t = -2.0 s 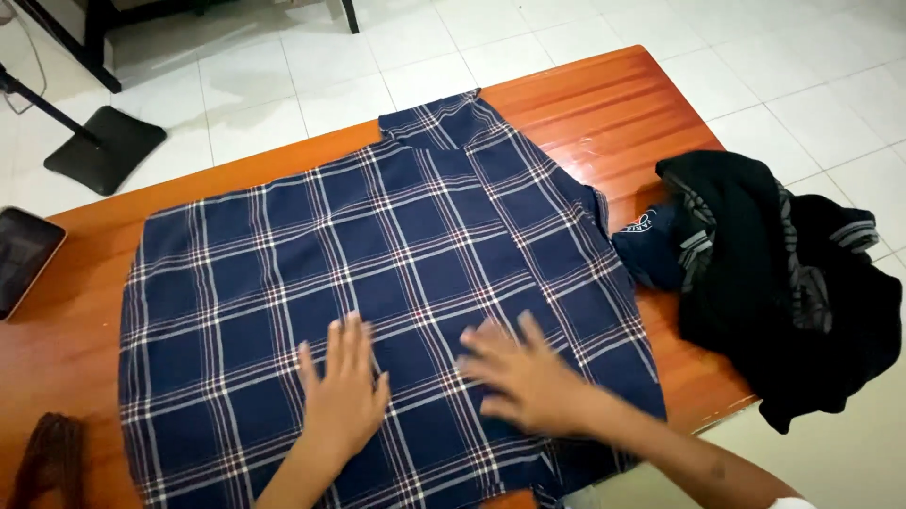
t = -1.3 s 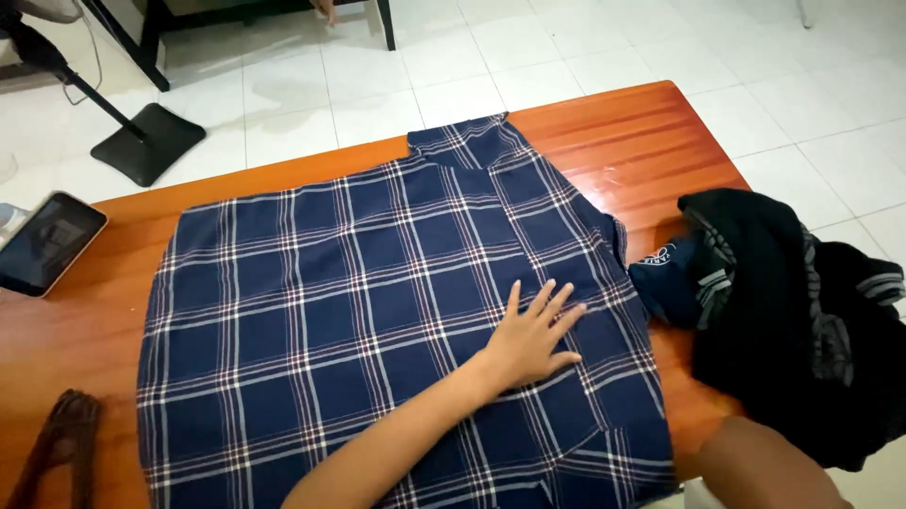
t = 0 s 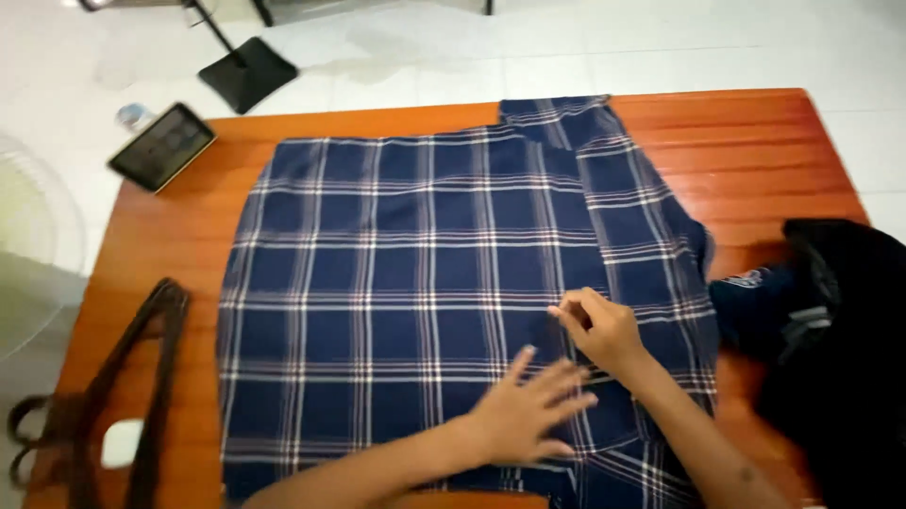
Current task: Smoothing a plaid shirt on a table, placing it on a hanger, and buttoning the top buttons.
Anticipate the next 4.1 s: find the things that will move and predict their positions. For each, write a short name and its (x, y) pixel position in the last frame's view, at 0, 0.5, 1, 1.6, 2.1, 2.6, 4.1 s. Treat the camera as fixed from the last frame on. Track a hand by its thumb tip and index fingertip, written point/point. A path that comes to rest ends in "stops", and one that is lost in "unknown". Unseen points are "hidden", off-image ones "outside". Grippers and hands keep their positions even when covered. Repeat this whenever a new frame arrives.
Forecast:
navy plaid shirt: (460, 304) (460, 304) (460, 304) (460, 304) (460, 304) (460, 304) (391, 311)
left hand: (567, 444)/(586, 387) (375, 327)/(342, 287) (462, 328)/(462, 285) (444, 317)/(446, 280) (457, 317)/(452, 276) (462, 329)/(457, 287) (472, 368)/(483, 360)
right hand: (555, 308)/(568, 307) (512, 347)/(515, 315) (586, 349)/(604, 301) (493, 374)/(512, 324) (403, 434)/(422, 374) (475, 396)/(505, 347) (553, 224)/(528, 197)

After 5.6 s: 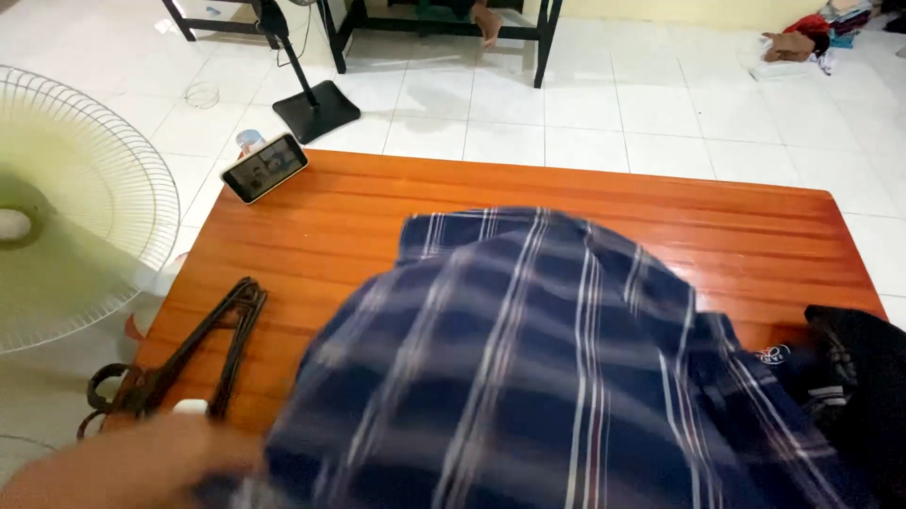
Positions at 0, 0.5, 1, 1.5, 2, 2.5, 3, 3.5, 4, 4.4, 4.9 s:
navy plaid shirt: (524, 368) (526, 333) (513, 302) (532, 346) (530, 357) (530, 357) (530, 357) (547, 348) (521, 347) (511, 347) (432, 331)
left hand: (230, 456)/(228, 449) (425, 225)/(422, 179) (434, 244)/(434, 211) (455, 304)/(446, 265) (459, 319)/(449, 277) (475, 334)/(475, 323) (483, 355)/(475, 350) (403, 313)/(415, 325) (360, 270)/(346, 278) (346, 271)/(333, 276) (356, 266)/(349, 269)

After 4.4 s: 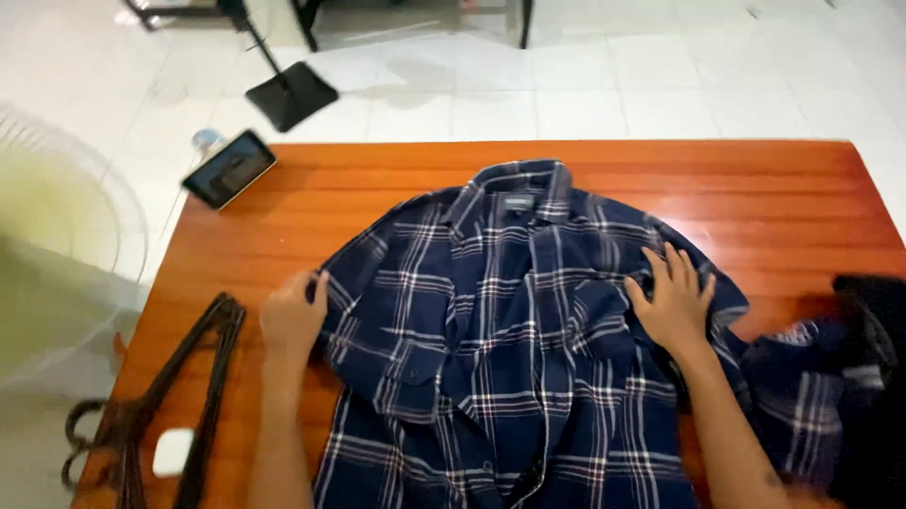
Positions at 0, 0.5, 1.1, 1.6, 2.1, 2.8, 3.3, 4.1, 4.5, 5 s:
navy plaid shirt: (510, 353) (415, 360) (117, 447) (117, 447) (117, 447) (117, 447) (117, 447) (117, 447) (543, 238) (531, 239)
black plastic hanger: (167, 421) (167, 421) (167, 421) (161, 463) (187, 438) (161, 433) (268, 313) (574, 143) (552, 159) (598, 168)
left hand: (329, 278)/(316, 285) (339, 272)/(332, 276) (330, 286)/(323, 277) (351, 276)/(351, 273) (347, 276)/(344, 272) (346, 271)/(343, 272) (340, 268)/(334, 271) (443, 219)/(424, 211) (490, 193)/(473, 179) (466, 180)/(460, 185)
right hand: (626, 283)/(649, 250) (625, 276)/(638, 229) (212, 334)/(191, 321) (124, 392)/(104, 382) (171, 370)/(160, 365) (162, 355)/(155, 350) (299, 242)/(292, 237) (628, 157)/(631, 153) (612, 161)/(618, 157) (658, 152)/(670, 153)

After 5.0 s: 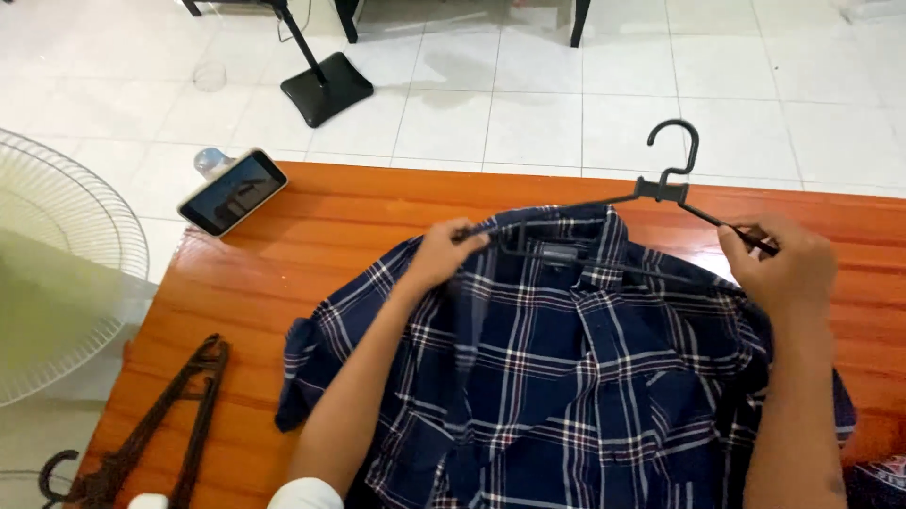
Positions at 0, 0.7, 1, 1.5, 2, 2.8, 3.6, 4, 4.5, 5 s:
navy plaid shirt: (545, 389) (514, 394) (524, 394) (529, 393) (524, 382) (537, 378) (545, 369) (551, 367) (542, 371) (526, 430)
black plastic hanger: (644, 229) (565, 249) (563, 259) (577, 276) (563, 250) (540, 222) (556, 228) (567, 225) (564, 224) (557, 230)
left hand: (483, 238)/(477, 240) (494, 236)/(493, 211) (494, 240)/(496, 227) (510, 253)/(511, 239) (498, 234)/(494, 220) (472, 215)/(473, 202) (486, 229)/(482, 223) (485, 226)/(481, 220) (481, 225)/(476, 221) (488, 227)/(486, 212)
right hand: (725, 230)/(740, 230) (600, 263)/(607, 267) (598, 271)/(599, 279) (600, 253)/(623, 259) (640, 271)/(651, 235) (586, 307)/(581, 294) (600, 236)/(610, 206) (608, 230)/(621, 227) (608, 232)/(618, 226) (570, 253)/(580, 232)

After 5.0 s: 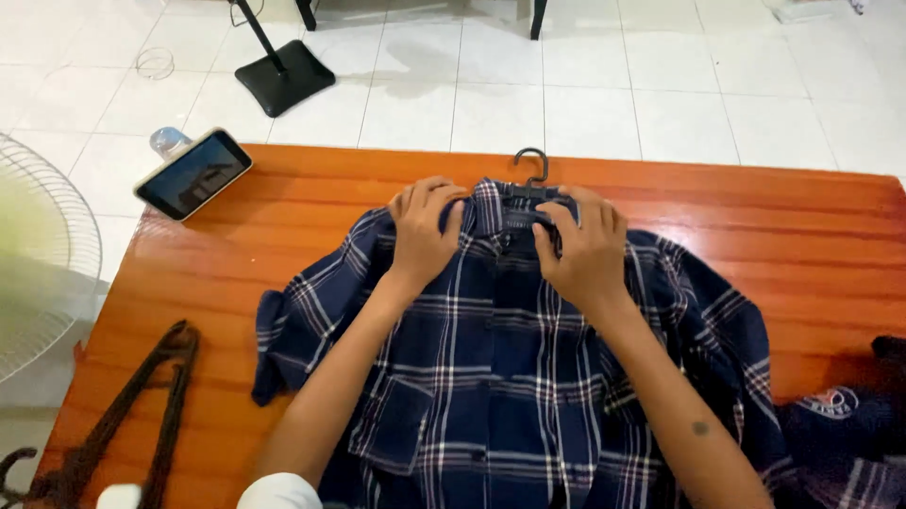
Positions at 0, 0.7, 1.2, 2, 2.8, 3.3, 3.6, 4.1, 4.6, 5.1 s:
navy plaid shirt: (510, 361) (504, 394) (503, 401) (516, 386) (512, 401) stops
left hand: (461, 204)/(459, 189) (341, 418)/(342, 404) outside/(152, 502) (482, 339)/(470, 292) (494, 465)/(485, 453) (488, 466)/(493, 459) (516, 457)/(509, 445) (519, 448)/(522, 433) (524, 458)/(524, 446) (523, 447)/(520, 435)
right hand: (540, 226)/(548, 205) (582, 383)/(594, 332) (584, 370)/(597, 325) (591, 347)/(610, 307) (555, 479)/(566, 478) (532, 460)/(538, 451) (543, 452)/(547, 447) (543, 447)/(542, 429) (542, 450)/(542, 439) (536, 448)/(538, 439)

